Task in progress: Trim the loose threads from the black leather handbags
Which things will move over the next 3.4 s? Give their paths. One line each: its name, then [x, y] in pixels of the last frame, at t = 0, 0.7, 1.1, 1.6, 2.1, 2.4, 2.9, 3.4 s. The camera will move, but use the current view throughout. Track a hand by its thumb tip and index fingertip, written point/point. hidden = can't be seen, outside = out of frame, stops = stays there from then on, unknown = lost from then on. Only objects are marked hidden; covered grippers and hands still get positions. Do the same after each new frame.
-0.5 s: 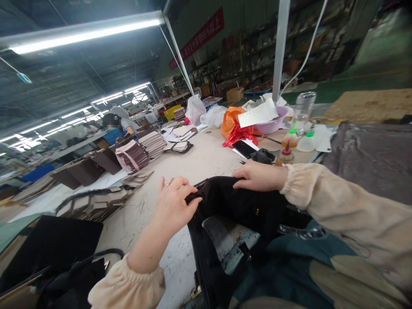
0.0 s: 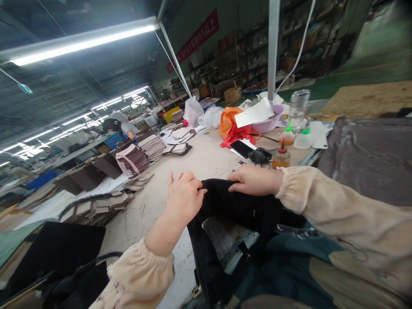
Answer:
left hand: [205, 190]/[202, 190] [204, 195]/[205, 201] [203, 192]/[204, 195] [202, 191]/[203, 194] [202, 191]/[201, 198] [201, 192]/[203, 199] [196, 188]/[199, 193] [201, 186]/[202, 189]
right hand: [230, 190]/[233, 191] [229, 186]/[234, 189] [228, 188]/[234, 189] [200, 183]/[203, 186] [201, 183]/[207, 184] [201, 182]/[207, 184] [201, 182]/[210, 185] [236, 180]/[241, 181]

